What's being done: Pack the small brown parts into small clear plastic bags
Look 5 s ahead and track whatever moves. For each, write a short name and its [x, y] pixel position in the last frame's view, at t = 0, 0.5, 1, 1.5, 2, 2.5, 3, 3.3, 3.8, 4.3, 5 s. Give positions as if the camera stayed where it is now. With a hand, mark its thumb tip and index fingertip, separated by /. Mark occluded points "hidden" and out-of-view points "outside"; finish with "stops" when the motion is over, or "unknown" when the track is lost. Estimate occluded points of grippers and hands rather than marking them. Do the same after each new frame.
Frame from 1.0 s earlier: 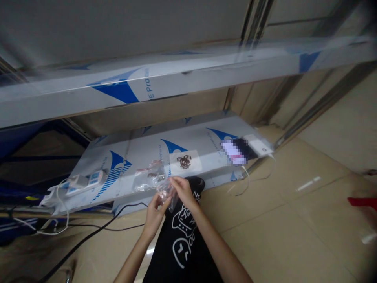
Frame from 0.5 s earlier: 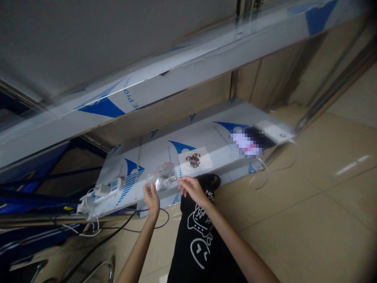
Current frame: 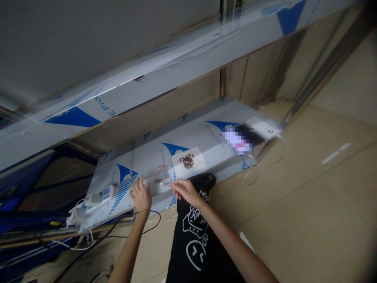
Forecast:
small clear plastic bag: hidden [161, 177] [160, 178] [171, 176] [167, 179] [165, 183] [165, 182] [164, 182] [162, 185] [162, 187] [167, 189]
left hand: [150, 184]/[143, 177] [162, 181]/[163, 179] [154, 181]/[159, 183] [164, 173]/[165, 179] [161, 176]/[162, 178] [159, 185]/[160, 187] [168, 183]/[171, 188] [167, 184]/[169, 191] [163, 187]/[168, 192] [161, 190]/[167, 191] [167, 189]/[171, 191]
right hand: [173, 184]/[170, 187] [173, 185]/[170, 188] [173, 181]/[173, 172] [179, 178]/[180, 176] [176, 181]/[175, 177] [170, 183]/[171, 182] [169, 187]/[169, 186] [166, 188]/[167, 189] [166, 190]/[168, 186] [165, 192]/[164, 188] [169, 190]/[168, 189]

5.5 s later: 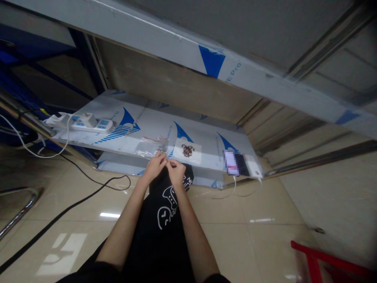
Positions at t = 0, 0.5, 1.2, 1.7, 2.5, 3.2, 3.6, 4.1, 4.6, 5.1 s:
small clear plastic bag: [166, 159] [168, 159] [163, 157] [179, 154] [197, 152] [198, 149] [197, 150] [197, 149] [173, 154] [165, 163]
left hand: [167, 160]/[166, 162] [166, 161]/[164, 165] [157, 157]/[155, 160] [169, 153]/[170, 157] [162, 149]/[164, 155] [163, 150]/[165, 155] [162, 149]/[165, 156] [164, 149]/[166, 156] [168, 154]/[169, 148] [162, 155]/[162, 155]
right hand: [169, 161]/[166, 160] [173, 161]/[171, 159] [175, 157]/[170, 154] [186, 159]/[185, 156] [202, 144]/[201, 145] [204, 141]/[205, 140] [202, 141]/[203, 140] [205, 140]/[206, 141] [177, 151]/[177, 148] [170, 156]/[169, 156]

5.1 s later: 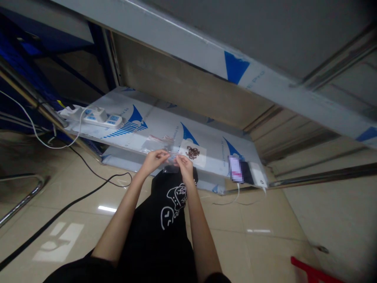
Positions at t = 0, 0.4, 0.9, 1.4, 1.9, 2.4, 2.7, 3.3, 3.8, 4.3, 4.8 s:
small clear plastic bag: [171, 164] [171, 162] [173, 162] [171, 164] [172, 165] [172, 164] [171, 164] [169, 165] [173, 161] [153, 143] [158, 141]
left hand: [170, 156]/[169, 156] [167, 154]/[166, 156] [171, 154]/[170, 155] [171, 155]/[170, 155] [173, 156]/[172, 156] [174, 157]/[173, 157] [173, 158]/[170, 160] [168, 156]/[165, 160] [173, 159]/[171, 157] [155, 139]/[152, 135] [164, 143]/[163, 135]
right hand: [177, 157]/[176, 157] [178, 156]/[176, 156] [179, 155]/[177, 156] [176, 156]/[176, 157] [176, 158]/[175, 157] [176, 158]/[176, 157] [175, 159]/[174, 159] [178, 157]/[173, 158] [182, 154]/[176, 160] [183, 154]/[176, 154] [184, 152]/[176, 154]

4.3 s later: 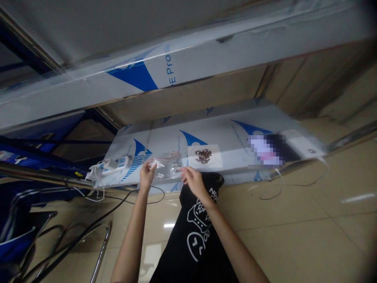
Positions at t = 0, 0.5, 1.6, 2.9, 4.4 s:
small clear plastic bag: hidden hidden [176, 175] [183, 198] [190, 195]
left hand: [157, 164]/[154, 161] [168, 163]/[163, 156] [169, 178]/[172, 178] [181, 202]/[181, 195] [192, 208]/[194, 200]
right hand: [185, 169]/[181, 171] [185, 166]/[180, 171] [187, 169]/[184, 165] [188, 201]/[188, 197] [193, 201]/[192, 196]

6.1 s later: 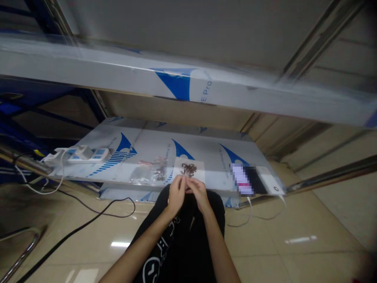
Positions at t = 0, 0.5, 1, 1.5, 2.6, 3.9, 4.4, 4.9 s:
small clear plastic bag: [186, 180] [185, 179] [188, 180] [181, 182] [180, 180] [179, 185] stops
left hand: [184, 179]/[186, 186] [185, 178]/[187, 185] [187, 182]/[187, 190] [172, 179]/[172, 187] [180, 183]/[181, 189] [180, 188]/[179, 195] [180, 187]/[178, 196] [181, 188]/[181, 194]
right hand: [187, 181]/[185, 180] [188, 181]/[187, 178] [188, 189]/[188, 183] [203, 182]/[200, 178] [182, 184]/[181, 182] [182, 191]/[180, 189] [181, 192]/[179, 192] [183, 190]/[181, 188]

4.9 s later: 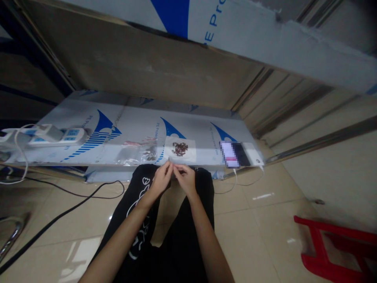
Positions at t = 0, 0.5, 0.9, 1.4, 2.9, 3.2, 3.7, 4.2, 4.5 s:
small clear plastic bag: [171, 163] [175, 166] [178, 168] [176, 168] [189, 151] [186, 150] [186, 150] [187, 150] [184, 154]
left hand: [173, 166]/[173, 171] [175, 169]/[173, 173] [173, 171]/[173, 175] [172, 174]/[168, 179] [166, 165]/[169, 170] [166, 165]/[168, 170] [169, 166]/[171, 172] [172, 170]/[174, 174] [174, 169]/[174, 157]
right hand: [175, 168]/[173, 166] [177, 169]/[174, 168] [182, 167]/[181, 166] [179, 170]/[180, 162] [196, 149]/[201, 146] [194, 149]/[198, 145] [195, 148]/[199, 145] [197, 149]/[196, 147] [195, 152]/[194, 148]

